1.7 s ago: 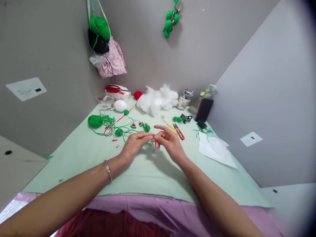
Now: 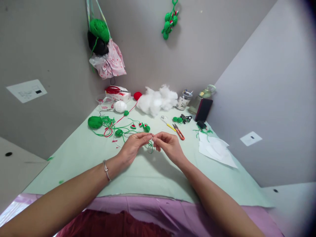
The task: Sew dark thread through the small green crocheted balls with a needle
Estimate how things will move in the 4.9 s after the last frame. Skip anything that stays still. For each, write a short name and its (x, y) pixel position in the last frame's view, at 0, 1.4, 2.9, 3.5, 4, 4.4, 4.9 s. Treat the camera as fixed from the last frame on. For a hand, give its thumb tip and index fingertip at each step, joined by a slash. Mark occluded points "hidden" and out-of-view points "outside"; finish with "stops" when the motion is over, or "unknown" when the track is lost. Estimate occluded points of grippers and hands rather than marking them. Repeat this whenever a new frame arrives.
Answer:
dark thread with needle: (151, 145) (150, 115) (150, 124) (155, 135) (152, 141) stops
left hand: (153, 136)/(153, 138) (79, 106)/(76, 103) (85, 102)/(81, 102) (153, 137)/(154, 138) (152, 136)/(152, 138) (151, 134)/(151, 130) (152, 138)/(154, 138)
right hand: (152, 138)/(154, 142) (222, 118)/(217, 126) (209, 128)/(215, 134) (156, 138)/(151, 126) (155, 140)/(150, 131) (156, 139)/(156, 142) (154, 139)/(155, 144)

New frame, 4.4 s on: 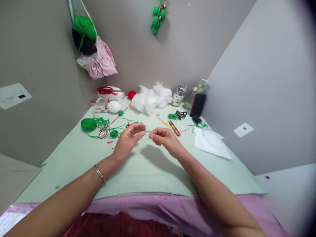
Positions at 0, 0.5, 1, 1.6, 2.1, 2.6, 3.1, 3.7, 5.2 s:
dark thread with needle: (147, 138) (147, 139) (147, 138) (148, 132) (152, 132) (149, 133) (145, 137) (148, 138) (148, 138)
left hand: (144, 133)/(145, 128) (146, 136)/(148, 136) (144, 134)/(147, 129) (145, 133)/(145, 140) (146, 137)/(149, 138) (147, 140)/(140, 140) (139, 130)/(134, 131) (141, 130)/(147, 131) (147, 138)/(142, 140)

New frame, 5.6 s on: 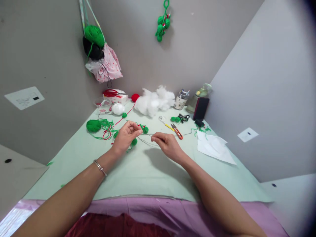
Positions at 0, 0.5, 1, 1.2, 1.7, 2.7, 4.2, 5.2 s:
dark thread with needle: (147, 142) (151, 141) (150, 142) (151, 141) (150, 140) (149, 117) (161, 143) (145, 157)
green crocheted ball: (177, 120) (177, 120) (177, 120) (177, 120) (177, 120) (177, 120) (177, 120) (163, 127)
smaller green crocheted ball: (173, 119) (173, 119) (173, 119) (173, 119) (173, 119) (173, 119) (173, 119) (155, 131)
left hand: (143, 131)/(138, 129) (147, 135)/(145, 140) (149, 139)/(152, 142) (149, 141)/(149, 143) (150, 140)/(145, 142) (103, 110)/(105, 112) unknown
right hand: (153, 139)/(153, 144) (156, 134)/(156, 140) (151, 141)/(152, 148) (152, 140)/(153, 146) (152, 142)/(152, 149) (185, 122)/(183, 125) (201, 118)/(202, 119) (159, 129)/(157, 125)

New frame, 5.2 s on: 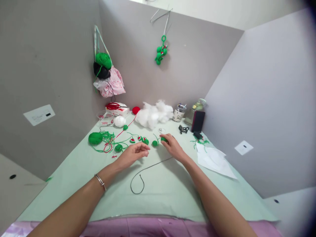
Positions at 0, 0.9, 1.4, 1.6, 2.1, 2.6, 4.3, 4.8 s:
dark thread with needle: (146, 170) (158, 163) (154, 164) (157, 162) (155, 164) (149, 167) (157, 165) (155, 163)
green crocheted ball: (163, 140) (157, 175) (156, 190) (151, 165) (156, 181) (151, 193) (145, 146) (140, 140)
smaller green crocheted ball: (155, 144) (154, 144) (154, 144) (154, 144) (154, 144) (142, 155) (184, 126) (176, 129)
left hand: (149, 152)/(149, 150) (157, 179)/(159, 170) (156, 192)/(162, 194) (154, 158)/(157, 171) (158, 180)/(159, 183) (152, 198)/(154, 195) (144, 143)/(147, 142) (140, 138)/(144, 135)
right hand: (160, 142)/(157, 138) (164, 142)/(163, 141) (164, 141)/(164, 138) (163, 140)/(163, 141) (158, 148)/(157, 149) (146, 157)/(144, 159) (183, 121)/(182, 121) unknown

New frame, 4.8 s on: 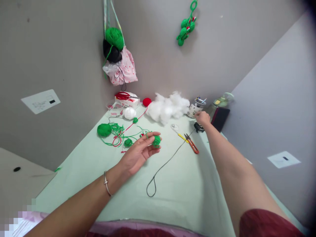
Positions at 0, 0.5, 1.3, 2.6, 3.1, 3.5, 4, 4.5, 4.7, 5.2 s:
dark thread with needle: (166, 163) (166, 164) (167, 166) (161, 180) (160, 179) (158, 180) (160, 176) (161, 177) (160, 178) (158, 181)
green crocheted ball: (156, 141) (157, 142) (159, 144) (156, 144) (161, 151) (155, 157) (164, 147) (165, 151) (165, 155) (166, 158)
smaller green crocheted ball: (196, 128) (184, 136) (194, 125) stops
left hand: (155, 138)/(159, 134) (158, 144)/(160, 136) (158, 143)/(162, 139) (155, 137)/(159, 148) (164, 146)/(158, 153) (154, 138)/(157, 134) (161, 144)/(164, 144) (166, 156)/(167, 147) (167, 159)/(168, 150) (169, 165)/(166, 154)

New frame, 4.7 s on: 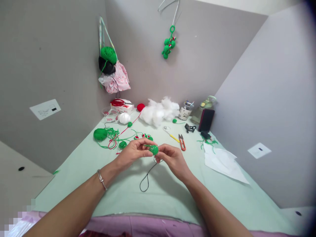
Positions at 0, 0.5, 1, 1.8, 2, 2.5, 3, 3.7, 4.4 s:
dark thread with needle: (150, 171) (148, 173) (152, 169) (137, 169) (168, 140) (163, 155) (163, 160) (154, 175) (157, 165)
green crocheted ball: (154, 150) (155, 154) (155, 152) (149, 150) (148, 150) (151, 154) (154, 153) (149, 142) (151, 143)
left hand: (154, 153)/(156, 146) (158, 159)/(155, 151) (158, 156)/(157, 153) (153, 146)/(153, 152) (152, 145)/(152, 152) (152, 146)/(159, 152) (154, 154)/(158, 151) (152, 147)/(149, 140) (152, 148)/(152, 139)
right hand: (156, 153)/(156, 156) (157, 154)/(153, 144) (164, 144)/(164, 146) (158, 151)/(155, 156) (188, 133)/(189, 139) (170, 141)/(164, 144) (165, 147)/(166, 155) (156, 169)/(150, 173) (158, 152)/(159, 154)

